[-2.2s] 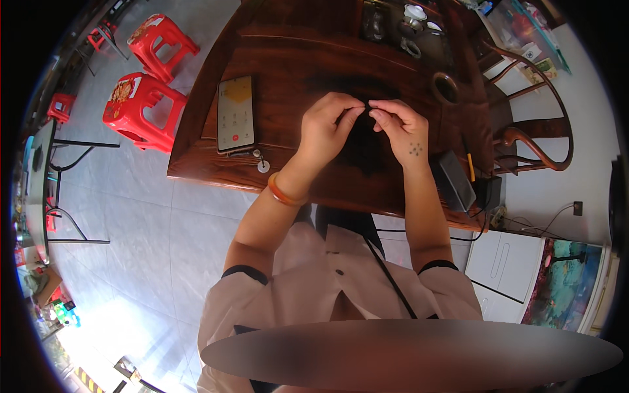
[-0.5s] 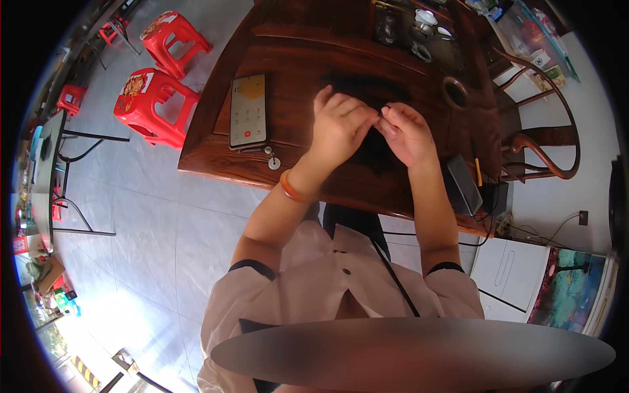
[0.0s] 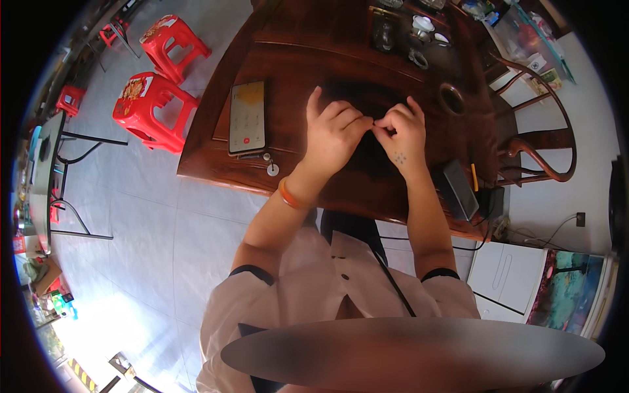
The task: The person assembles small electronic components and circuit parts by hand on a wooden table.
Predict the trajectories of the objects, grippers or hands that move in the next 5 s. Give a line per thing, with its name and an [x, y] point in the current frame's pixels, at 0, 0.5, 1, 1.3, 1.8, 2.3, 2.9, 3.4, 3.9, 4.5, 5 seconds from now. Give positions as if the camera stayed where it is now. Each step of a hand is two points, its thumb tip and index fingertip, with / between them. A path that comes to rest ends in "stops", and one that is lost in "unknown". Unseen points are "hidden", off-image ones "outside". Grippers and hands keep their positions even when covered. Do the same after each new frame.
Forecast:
thin black strand-like piece: hidden hidden hidden hidden hidden hidden hidden hidden hidden [361, 104] [378, 103]
left hand: [363, 124]/[367, 122] [367, 123]/[368, 120] [370, 123]/[367, 121] [369, 125]/[370, 123] [367, 132]/[365, 132] [373, 128]/[380, 128] [366, 123]/[368, 120] [356, 125]/[358, 122] [367, 119]/[374, 103] [332, 96]/[334, 92] [344, 101]/[345, 98]
right hand: [375, 126]/[383, 127] [377, 125]/[377, 120] [383, 124]/[377, 111] [375, 130]/[376, 121] [394, 120]/[392, 115] [379, 124]/[378, 117] [378, 121]/[379, 117] [394, 118]/[396, 116] [390, 111]/[395, 107] [380, 115]/[377, 108] [409, 109]/[407, 101]

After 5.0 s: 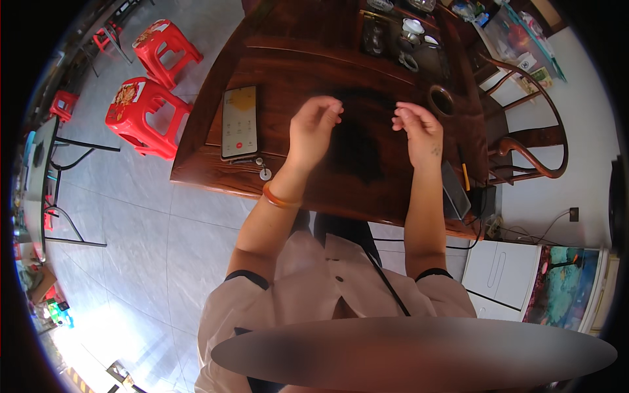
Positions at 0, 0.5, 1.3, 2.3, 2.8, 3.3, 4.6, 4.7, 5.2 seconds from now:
thin black strand-like piece: [369, 106] [367, 117] [362, 118] [363, 125] [369, 133] [370, 129] [378, 128] [379, 127] [367, 126]
left hand: [335, 105]/[336, 102] [352, 122]/[355, 117] [356, 123]/[356, 119] [357, 134]/[360, 129] [360, 134]/[362, 131] [362, 131]/[360, 128] [360, 138]/[359, 138] [360, 140]/[359, 139] [360, 130]/[364, 128]
right hand: [400, 112]/[397, 104] [375, 122]/[373, 115] [368, 125]/[370, 116] [372, 128]/[370, 127] [367, 136]/[375, 131] [374, 126]/[367, 128] [389, 124]/[388, 119] [389, 125]/[389, 119] [368, 132]/[371, 123]

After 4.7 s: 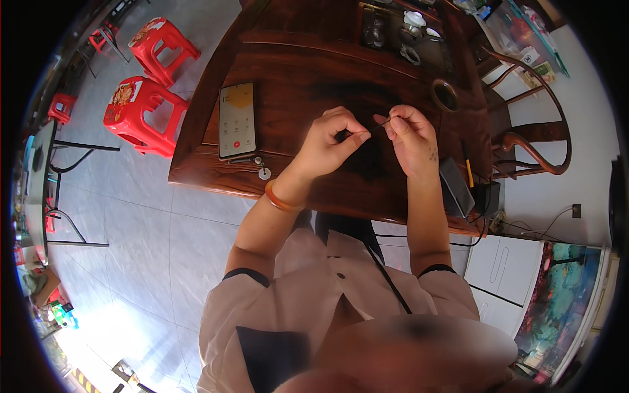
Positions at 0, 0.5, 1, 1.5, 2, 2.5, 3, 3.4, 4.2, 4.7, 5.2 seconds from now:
thin black strand-like piece: [381, 124] [369, 122] [369, 122] [368, 116] hidden hidden hidden hidden hidden hidden hidden
thin black strand-like piece: hidden hidden hidden hidden hidden hidden [367, 119] [367, 120] [373, 99] [368, 115] [371, 120]
left hand: [362, 136]/[361, 136] [362, 127]/[366, 125] [360, 126]/[363, 122] [354, 127]/[355, 125] [349, 119]/[350, 114] [352, 113]/[355, 102] [361, 124]/[366, 111] [362, 124]/[365, 118] [337, 103]/[338, 100] [353, 118]/[356, 114] [370, 129]/[371, 116]
right hand: [392, 121]/[392, 115] [370, 128]/[373, 119] [373, 125]/[375, 122] [379, 116]/[380, 111] [391, 109]/[390, 107] [385, 102]/[385, 101] [368, 118]/[378, 112] [370, 132]/[377, 96] [407, 104]/[404, 97] [377, 118]/[376, 109] [376, 122]/[375, 114]

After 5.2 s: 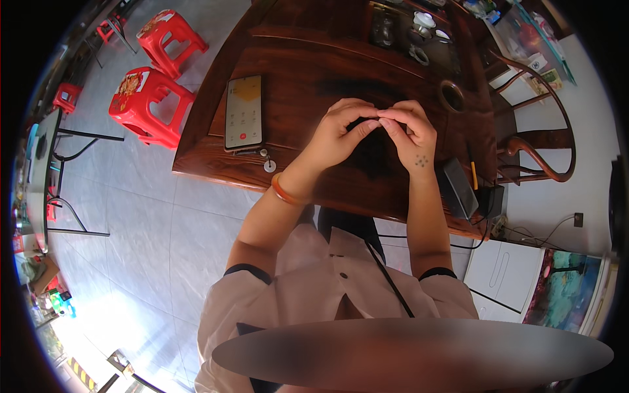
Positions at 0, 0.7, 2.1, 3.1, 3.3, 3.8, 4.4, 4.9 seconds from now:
left hand: [377, 126]/[378, 113] [368, 122]/[372, 120] [363, 122]/[368, 115] [367, 123]/[369, 122] [369, 123]/[372, 121] [374, 121]/[373, 118] [366, 114]/[367, 110] [368, 117]/[370, 115]

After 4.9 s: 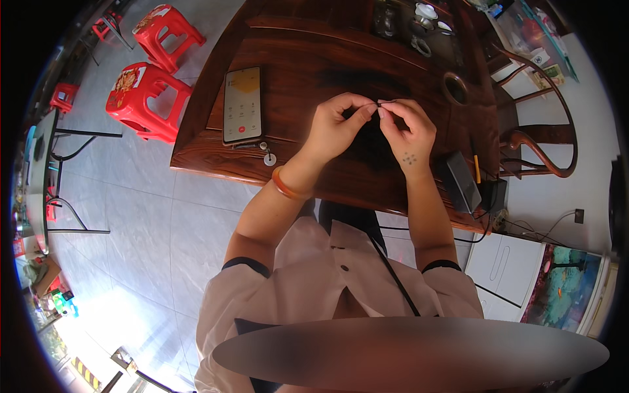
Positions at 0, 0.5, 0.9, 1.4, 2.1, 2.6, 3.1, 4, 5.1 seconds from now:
right hand: [381, 108]/[385, 102] [387, 111]/[388, 105] [408, 105]/[411, 99] [383, 113]/[385, 96] [387, 110]/[388, 104] [383, 114]/[387, 101] [382, 115]/[384, 105] [383, 110]/[380, 106] [389, 111]/[382, 111]

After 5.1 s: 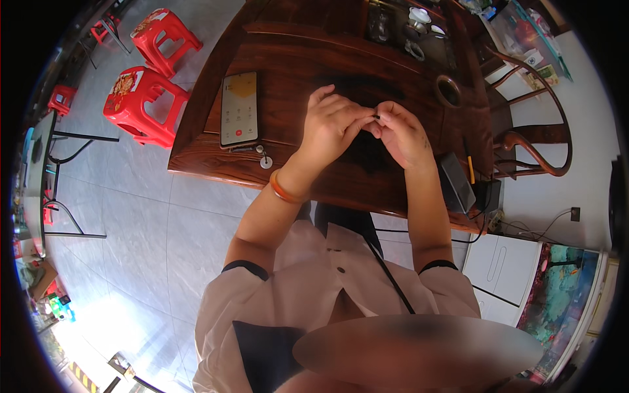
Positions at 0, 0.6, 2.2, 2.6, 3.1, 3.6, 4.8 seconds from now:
left hand: [365, 116]/[367, 114] [363, 120]/[366, 119] [365, 118]/[369, 112] [367, 124]/[366, 121] [360, 123]/[361, 119] [363, 111]/[370, 94] [340, 92]/[346, 90]
right hand: [383, 113]/[376, 114] [380, 121]/[382, 115] [378, 116]/[378, 110] [380, 114]/[383, 111] [392, 109]/[393, 107] [388, 101]/[390, 98] [407, 98]/[406, 92]

